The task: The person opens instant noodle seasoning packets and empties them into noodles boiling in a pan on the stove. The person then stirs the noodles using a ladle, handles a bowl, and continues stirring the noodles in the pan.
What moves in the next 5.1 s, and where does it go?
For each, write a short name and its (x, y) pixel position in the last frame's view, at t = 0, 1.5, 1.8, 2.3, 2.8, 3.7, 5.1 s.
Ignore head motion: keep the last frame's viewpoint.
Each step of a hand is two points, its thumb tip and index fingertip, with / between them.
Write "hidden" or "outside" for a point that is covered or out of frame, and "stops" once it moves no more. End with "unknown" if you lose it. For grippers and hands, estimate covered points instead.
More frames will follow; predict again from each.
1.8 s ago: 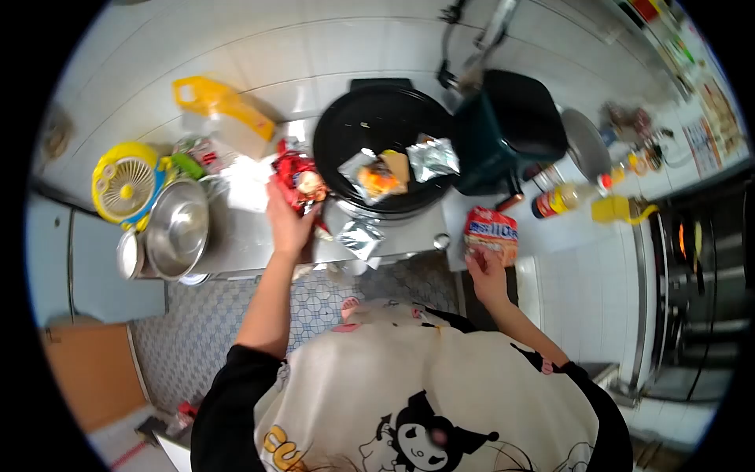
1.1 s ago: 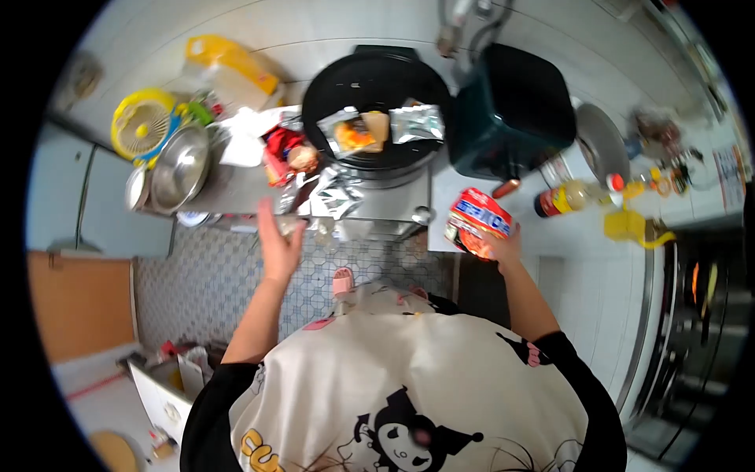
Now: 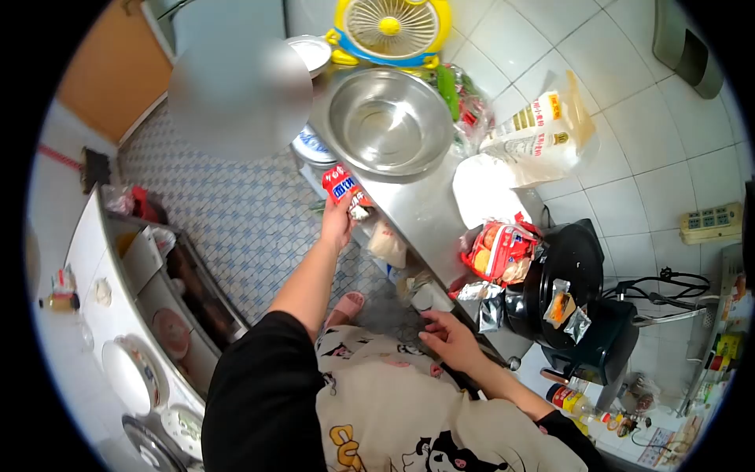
silver foil seasoning sachet: (558, 295) (557, 291) (573, 326) (562, 382) (558, 468) outside outside
orange sauce sachet: (562, 309) hidden hidden (562, 397) outside outside hidden
left hand: (348, 194)/(344, 188) (481, 295)/(488, 289) (494, 351)/(507, 345) (569, 387)/(574, 379) outside outside outside
right hand: (421, 340)/(424, 316) (556, 319)/(567, 310) (580, 346)/(579, 339) (567, 407)/(567, 396) outside outside outside

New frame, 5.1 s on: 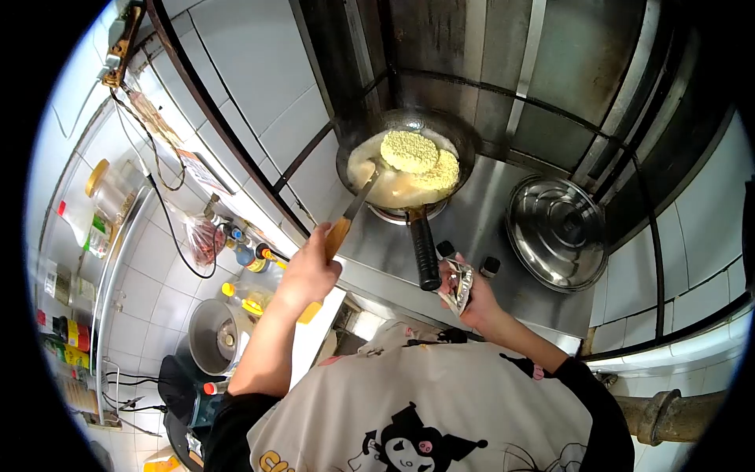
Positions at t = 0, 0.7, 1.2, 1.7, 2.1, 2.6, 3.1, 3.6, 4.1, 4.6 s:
silver foil seasoning sachet: (457, 284) (446, 293) (445, 297) (443, 296) (445, 302) (446, 306) (447, 303) (446, 302) (451, 309) (451, 313)
metal ladle with wooden handle: (353, 208) (352, 182) (375, 173) (353, 190) (389, 192) (373, 172) (340, 206) (343, 209) (361, 194) (345, 158)
round instant noodle block: (408, 151) (413, 150) (395, 161) (390, 178) (391, 176) (392, 175) (402, 174) stops
round instant noodle block: (436, 171) (436, 171) (436, 171) (436, 171) (438, 161) (431, 154) (443, 160) stops
left hand: (332, 263)/(326, 223) (316, 258)/(312, 222) (336, 222)/(341, 192) (316, 247)/(314, 218) (358, 243)/(357, 216) (342, 217)/(341, 191) (298, 269)/(298, 242) (308, 274)/(307, 244) (322, 255)/(322, 225) (324, 204)/(318, 190)
right hand: (462, 254)/(447, 268) (456, 255)/(414, 265) (457, 259)/(412, 272) (454, 257)/(410, 271) (456, 266)/(412, 278) (455, 270)/(412, 280) (455, 266)/(418, 281) (450, 270)/(415, 281) (458, 276)/(442, 293) (458, 276)/(433, 295)

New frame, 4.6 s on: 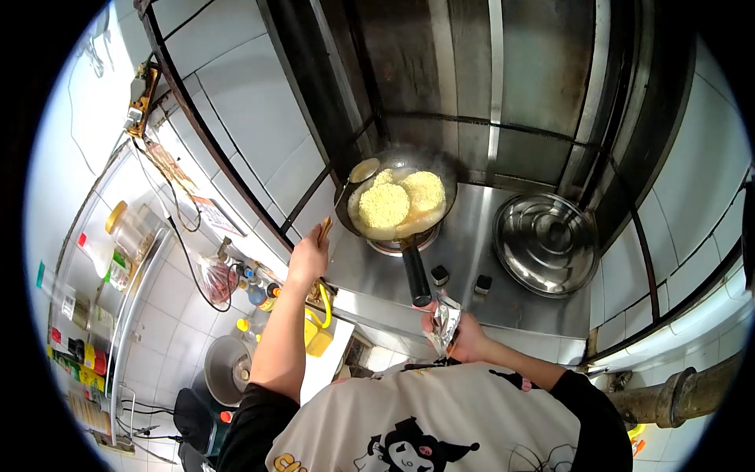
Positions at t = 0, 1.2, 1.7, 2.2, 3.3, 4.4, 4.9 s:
metal ladle with wooden handle: (341, 199) (345, 210) (356, 224) (396, 186) (338, 232) (351, 231) (345, 226)
round instant noodle block: (383, 205) (383, 205) (386, 206) (392, 212) (391, 204) (369, 207) (366, 206)
round instant noodle block: (422, 191) (422, 191) (422, 191) (430, 197) (409, 190) (409, 190) (408, 202)
left hand: (326, 240)/(320, 228) (303, 262)/(314, 233) (321, 270)/(334, 244) (357, 214)/(384, 188) (288, 280)/(303, 253) (327, 287)/(330, 260) (306, 276)/(315, 252)
right hand: (446, 291)/(426, 310) (447, 289)/(430, 311) (441, 287)/(430, 308) (442, 287)/(433, 309) (436, 285)/(403, 302) (441, 288)/(409, 306) (445, 294)/(412, 308)

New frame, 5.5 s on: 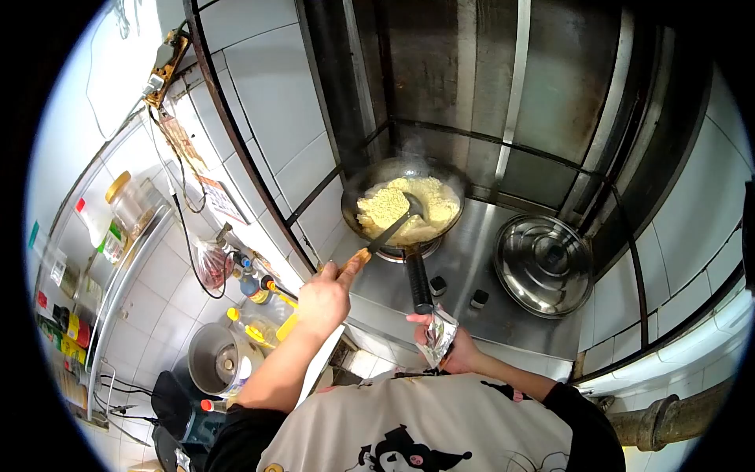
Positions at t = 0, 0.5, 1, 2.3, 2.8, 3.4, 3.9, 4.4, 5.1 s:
silver foil seasoning sachet: (438, 336) (443, 343) (445, 340) (444, 335) (443, 331) (445, 332) (443, 331) (442, 328) (460, 318)
metal ladle with wooden handle: (382, 238) (344, 230) (362, 234) (343, 211) (352, 218) (380, 220) (354, 215) (363, 239) (362, 222)
round instant noodle block: (386, 209) (386, 217) (388, 212) (388, 210) (415, 209) (409, 218) (394, 220) stops
left hand: (341, 285)/(356, 261) (314, 281)/(318, 254) (327, 280)/(328, 254) (319, 245)/(320, 230) (320, 271)/(319, 248) (338, 264)/(358, 235) (303, 271)/(322, 239) (329, 295)/(342, 266) (330, 272)/(344, 239)
right hand: (442, 305)/(407, 319) (443, 314)/(409, 321) (445, 314)/(412, 320) (443, 309)/(411, 317) (442, 304)/(410, 314) (446, 301)/(410, 313) (443, 301)/(431, 316) (443, 297)/(409, 307) (465, 296)/(446, 304)

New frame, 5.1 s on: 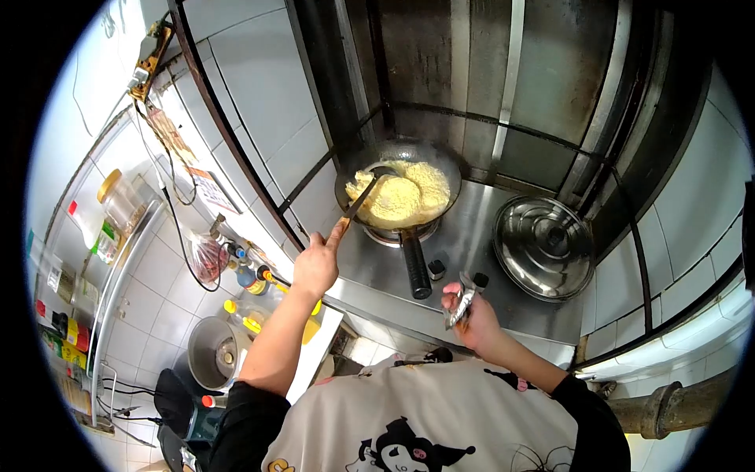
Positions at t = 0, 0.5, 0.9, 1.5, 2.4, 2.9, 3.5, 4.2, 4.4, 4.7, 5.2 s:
silver foil seasoning sachet: (460, 302) (429, 264) (314, 266) (272, 291) (305, 237) (413, 174) (423, 167) (425, 155) (421, 152) (420, 142) (419, 144)
orange sauce sachet: hidden (438, 281) (366, 282) (304, 299) (334, 246) hidden hidden (445, 168) (448, 167) (448, 160) (448, 168)
left hand: (324, 259)/(338, 224) (385, 277)/(388, 248) (301, 266)/(301, 268) (261, 289)/(261, 289) (293, 206)/(298, 220) (400, 148)/(396, 157) (397, 150)/(393, 155) (413, 158)/(412, 150) (411, 149)/(406, 148) (410, 142)/(403, 144) (404, 147)/(401, 146)
right hand: (465, 279)/(445, 288) (437, 238)/(424, 247) (337, 238)/(333, 230) (270, 276)/(271, 271) (305, 216)/(300, 202) (417, 155)/(422, 161) (436, 154)/(438, 161) (436, 150)/(431, 154) (436, 143)/(431, 147) (436, 134)/(431, 133) (432, 146)/(431, 148)

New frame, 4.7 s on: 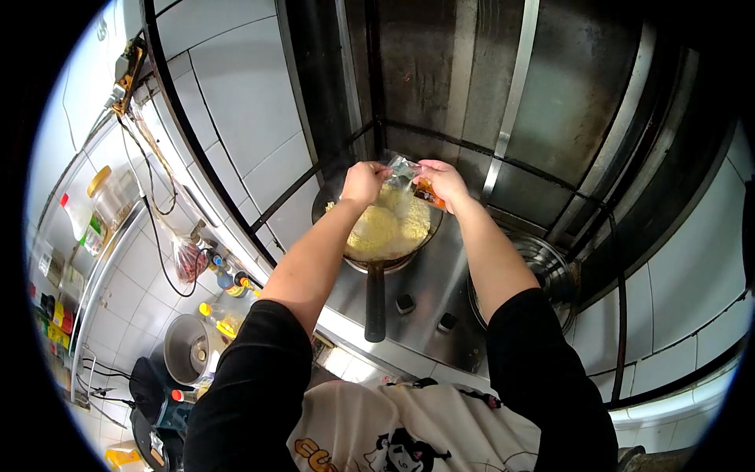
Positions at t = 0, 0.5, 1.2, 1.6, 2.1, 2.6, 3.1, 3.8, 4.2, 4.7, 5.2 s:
silver foil seasoning sachet: (401, 172) (399, 174) (398, 189) (387, 186) (373, 186) (379, 184) (281, 314) (213, 423) (217, 429) stops
orange sauce sachet: (429, 194) (428, 202) (426, 216) (426, 221) (402, 220) (409, 207) (331, 288) (246, 379) (214, 408) (206, 397) (209, 362)
left hand: (390, 172)/(383, 173) (382, 178)/(379, 176) (379, 189)/(375, 186) (373, 193)/(371, 190) (355, 196)/(355, 195) (355, 186)/(356, 185) (340, 216)/(343, 210) (216, 436)/(212, 431) (225, 439)/(220, 434) (211, 422)/(210, 418) (206, 373)/(209, 371)
right hand: (419, 166)/(415, 163) (414, 177)/(413, 179) (410, 195)/(409, 199) (413, 194)/(427, 175) (395, 185)/(400, 176) (392, 179)/(396, 177) (383, 179)/(380, 167) (233, 364)/(233, 365) (203, 395)/(208, 396) (202, 384)/(205, 383) (219, 362)/(220, 353)

